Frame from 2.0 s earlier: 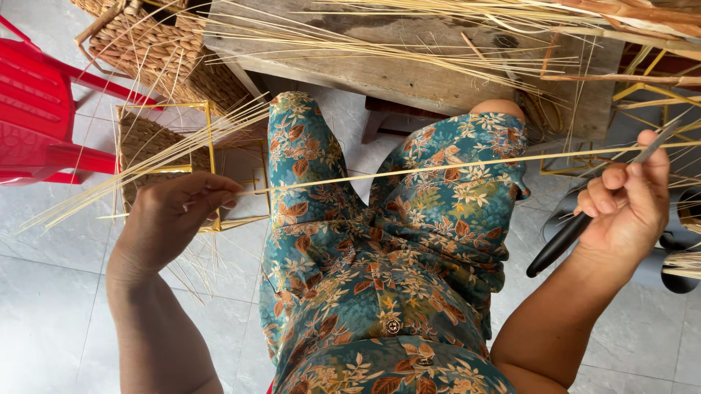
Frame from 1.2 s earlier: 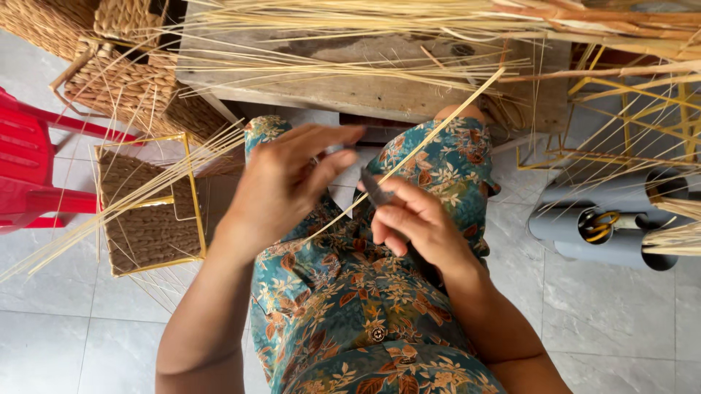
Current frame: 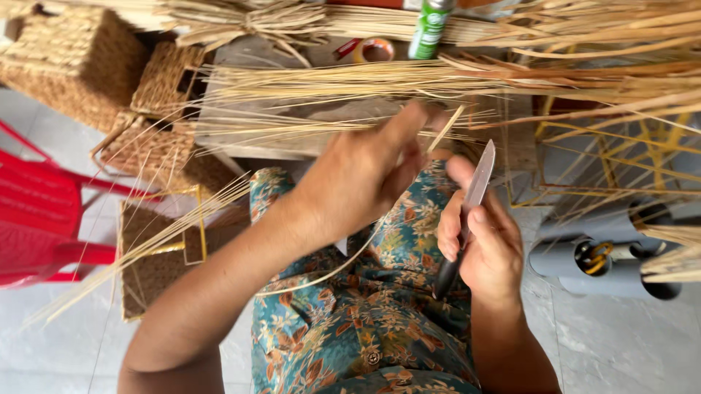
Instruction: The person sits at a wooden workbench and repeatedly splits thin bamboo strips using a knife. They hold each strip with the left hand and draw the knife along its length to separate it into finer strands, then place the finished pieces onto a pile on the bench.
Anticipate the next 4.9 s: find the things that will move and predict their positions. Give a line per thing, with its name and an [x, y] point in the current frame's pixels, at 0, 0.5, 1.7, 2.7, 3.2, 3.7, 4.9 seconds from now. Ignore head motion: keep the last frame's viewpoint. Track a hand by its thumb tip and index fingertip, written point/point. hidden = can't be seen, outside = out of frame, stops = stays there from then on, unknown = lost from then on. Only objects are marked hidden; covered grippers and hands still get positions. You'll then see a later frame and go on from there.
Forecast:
knife with black and red handle: [463, 224] [493, 261] [473, 258] [460, 258] [452, 257] [435, 265] [402, 251]
long pale bamboo strip: [370, 239] [419, 250] [396, 254] [378, 258] [384, 254] [381, 248] [402, 159]
left hand: [425, 160]/[429, 120] [444, 219]/[464, 179] [434, 206]/[452, 180] [432, 198]/[427, 180] [424, 190]/[417, 176] [435, 173]/[416, 161] [433, 59]/[416, 47]
right hand: [476, 214]/[462, 164] [511, 238]/[484, 169] [483, 234]/[463, 171] [467, 235]/[449, 178] [452, 227]/[435, 176] [418, 222]/[401, 195] [384, 216]/[363, 198]

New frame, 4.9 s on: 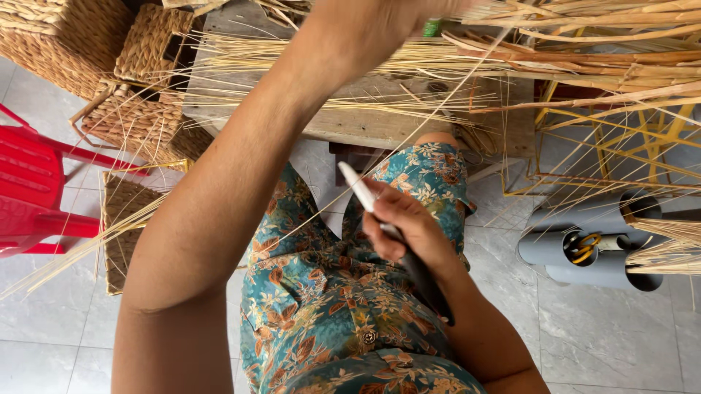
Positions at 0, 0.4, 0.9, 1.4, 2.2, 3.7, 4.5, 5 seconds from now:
knife with black and red handle: [396, 241] [418, 227] [422, 225] [494, 215] [520, 189] [363, 126] [342, 214] [350, 220]
long pale bamboo strip: [400, 146] [458, 111] [410, 123] [475, 147] [526, 118] hidden hidden hidden
fine bamboo strand: hidden hidden hidden hidden hidden [213, 210] [223, 195] [219, 202]
left hand: [439, 38]/[420, 23] [412, 133]/[418, 132] [423, 109]/[427, 102] [312, 105]/[321, 95] [265, 171]/[265, 162] [281, 207]/[282, 203] [289, 189]/[287, 182] [301, 199]/[311, 195]
right hand: [379, 204]/[358, 185] [406, 179]/[383, 160] [412, 178]/[391, 152] [510, 174]/[486, 154] [550, 146]/[534, 125] [368, 89]/[354, 82] [330, 210]/[321, 178] [339, 198]/[336, 177]

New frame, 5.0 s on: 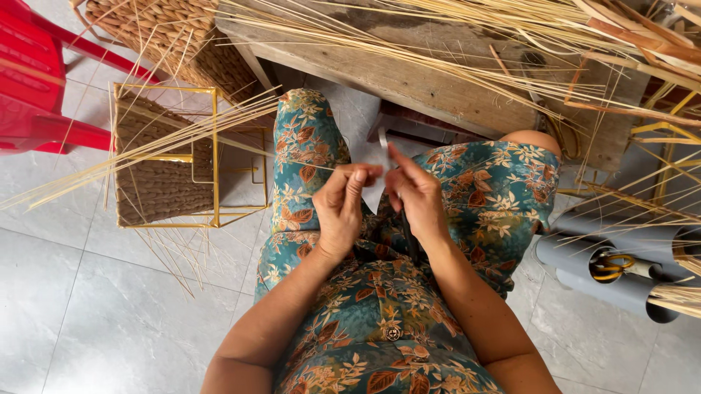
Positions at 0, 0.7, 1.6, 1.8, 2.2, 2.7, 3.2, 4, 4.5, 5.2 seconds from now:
knife with black and red handle: [400, 200] [411, 203] [422, 202] [424, 195] [426, 214] outside [672, 282] [573, 309] [599, 230] [496, 96]
fine bamboo strand: [268, 155] [225, 149] [335, 142] [344, 146] [368, 144] [649, 184] outside hidden hidden hidden
left hand: [361, 171]/[372, 169] [263, 149]/[265, 139] [364, 185]/[369, 177] [382, 203]/[390, 201] [400, 230]/[408, 233] [363, 196]/[368, 196] [476, 245]/[486, 222] [509, 217]/[520, 201] [456, 203]/[467, 199] [388, 175]/[394, 169]
right hand: [393, 175]/[395, 149] [400, 174]/[395, 160] [408, 174]/[401, 163] [402, 183]/[401, 161] [401, 195]/[394, 187] outside [669, 247]/[653, 246] [549, 291]/[548, 293] [578, 217]/[578, 224] [479, 85]/[482, 77]

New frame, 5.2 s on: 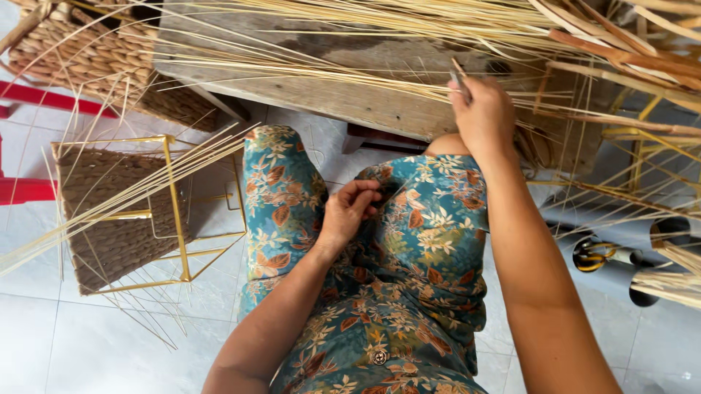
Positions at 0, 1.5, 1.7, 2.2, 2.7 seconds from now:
knife with black and red handle: [473, 104] [455, 86] [453, 83] [451, 78] [451, 88]
left hand: [369, 192]/[375, 185] [358, 179]/[363, 172] [280, 121]/[282, 116] [177, 39]/[174, 50] [173, 19]/[179, 33]
right hand: [455, 93]/[457, 84] [420, 62]/[427, 62] [421, 59]/[430, 59] [422, 59]/[431, 60] [415, 61]/[418, 52]

